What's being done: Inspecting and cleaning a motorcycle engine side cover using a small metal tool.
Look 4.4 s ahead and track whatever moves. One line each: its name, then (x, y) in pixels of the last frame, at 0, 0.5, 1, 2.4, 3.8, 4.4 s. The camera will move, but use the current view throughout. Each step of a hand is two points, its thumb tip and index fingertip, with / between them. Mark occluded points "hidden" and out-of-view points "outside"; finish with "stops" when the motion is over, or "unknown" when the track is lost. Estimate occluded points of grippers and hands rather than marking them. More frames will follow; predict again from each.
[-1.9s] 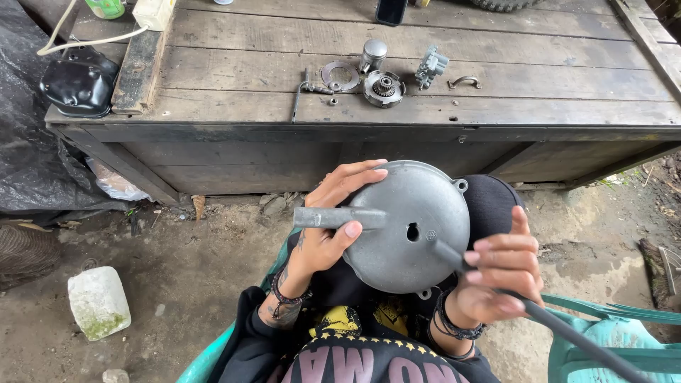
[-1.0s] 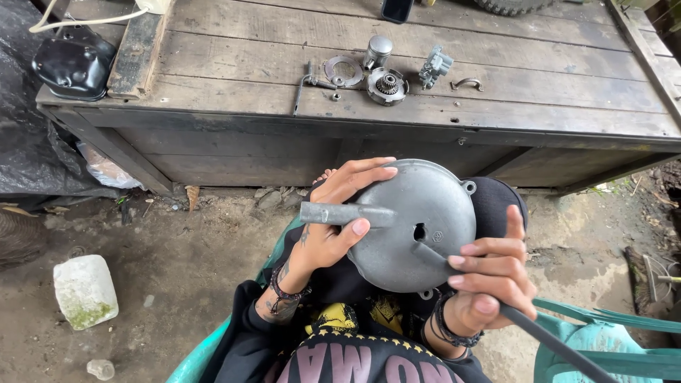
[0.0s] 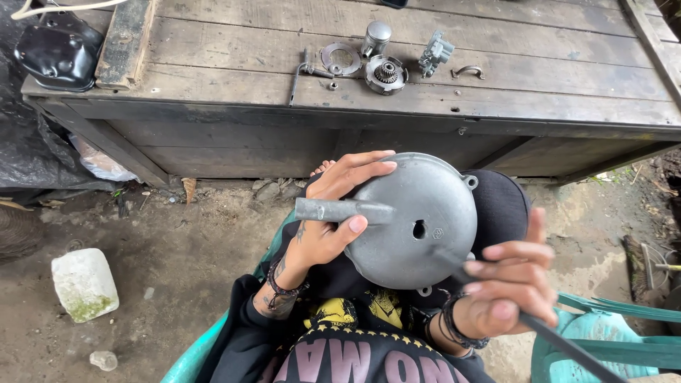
long dark gray brush: (532, 322) (505, 322) (490, 328) (508, 323) (559, 325) (521, 328)
right hand: (513, 311)/(477, 290) (489, 318)/(459, 294) (468, 318)/(437, 298) (480, 310)/(446, 295) (524, 301)/(487, 286) (484, 311)/(446, 287)

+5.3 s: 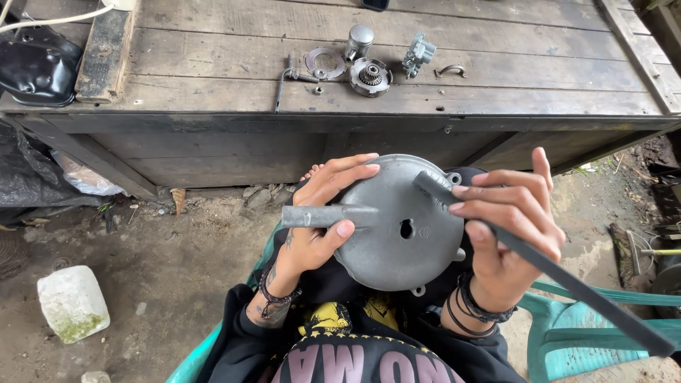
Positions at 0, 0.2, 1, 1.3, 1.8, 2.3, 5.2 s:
round gray metal engine cover: (400, 222) (398, 225) (387, 251) (437, 137) (426, 31) (365, 46) (365, 39)
long dark gray brush: (527, 253) (535, 258) (475, 298) (566, 206) (468, 22) (413, 6) hidden
left hand: (349, 222)/(375, 171) (351, 222)/(377, 172) (306, 275)/(338, 211) (377, 88)/(398, 68) outside (333, 8)/(340, 2) (333, 14)/(347, 26)
right hand: (475, 222)/(456, 210) (498, 229)/(472, 217) (454, 288)/(473, 275) (563, 233)/(567, 196) (474, 38)/(474, 33) (413, 13)/(414, 4) outside

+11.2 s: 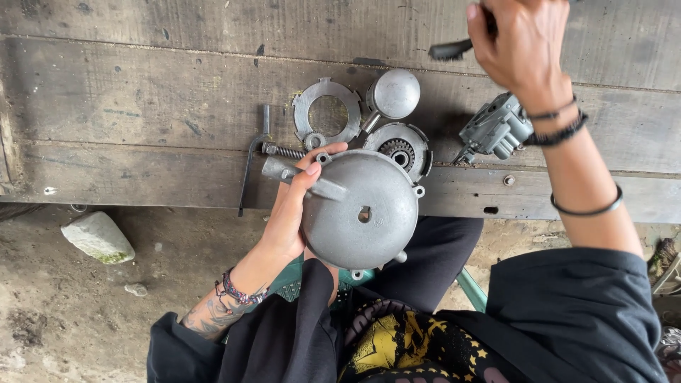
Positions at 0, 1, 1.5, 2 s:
round gray metal engine cover: (360, 210) (374, 215) (368, 212) (402, 201)
long dark gray brush: (484, 38) (491, 70) (505, 65) (523, 60)
left hand: (319, 164)/(344, 150) (337, 175)/(357, 154) (328, 171)/(351, 147) (368, 155)/(390, 142)
right hand: (474, 3)/(495, 26) (486, 50)/(502, 69) unknown

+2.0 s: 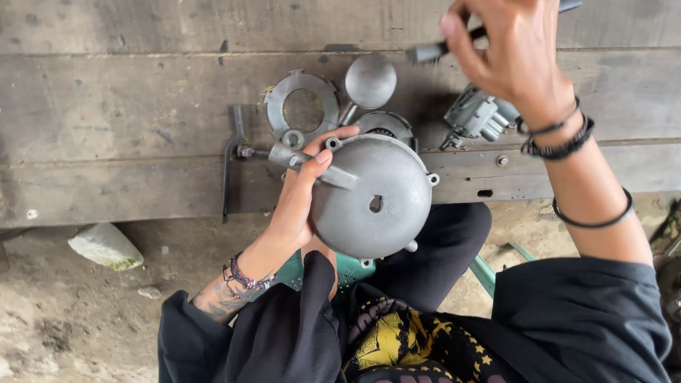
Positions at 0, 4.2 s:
round gray metal engine cover: (371, 196) outside
long dark gray brush: (490, 30) outside
left hand: (329, 151)/(355, 134) outside
right hand: (449, 32)/(462, 44) outside

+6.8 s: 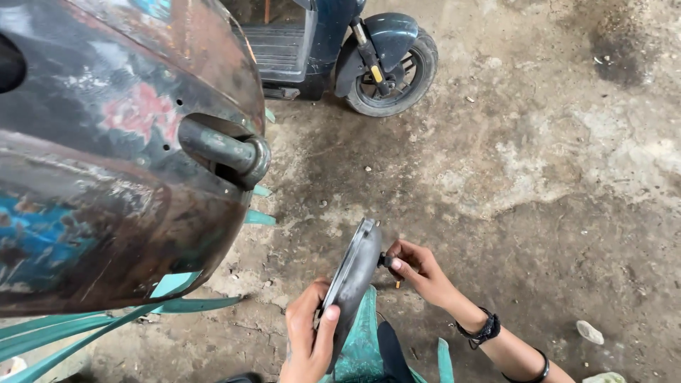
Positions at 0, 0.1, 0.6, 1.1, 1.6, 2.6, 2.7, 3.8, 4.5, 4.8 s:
round gray metal engine cover: (353, 281) (348, 280) (383, 245) (394, 242) (392, 248) (385, 249) (387, 250) (392, 249) (397, 254) (392, 250)
long dark gray brush: (389, 262) (383, 274) (402, 264) (420, 254) (416, 265) (403, 286) (405, 286) (414, 276) (425, 260) (407, 295)
left hand: (331, 302)/(333, 316) (330, 306)/(333, 317) (387, 285)/(381, 286) (403, 265)/(383, 273) (406, 276)/(387, 273) (402, 282)/(384, 284) (403, 282)/(384, 284) (408, 278)/(390, 280) (413, 280)/(393, 285) (407, 275)/(384, 286)
right hand: (393, 262)/(392, 270) (387, 273)/(389, 280) (414, 262)/(405, 271) (424, 254)/(413, 269) (418, 268)/(412, 281) (406, 288)/(414, 307) (406, 284)/(413, 307) (415, 272)/(409, 295) (432, 258)/(422, 284) (409, 293)/(414, 312)

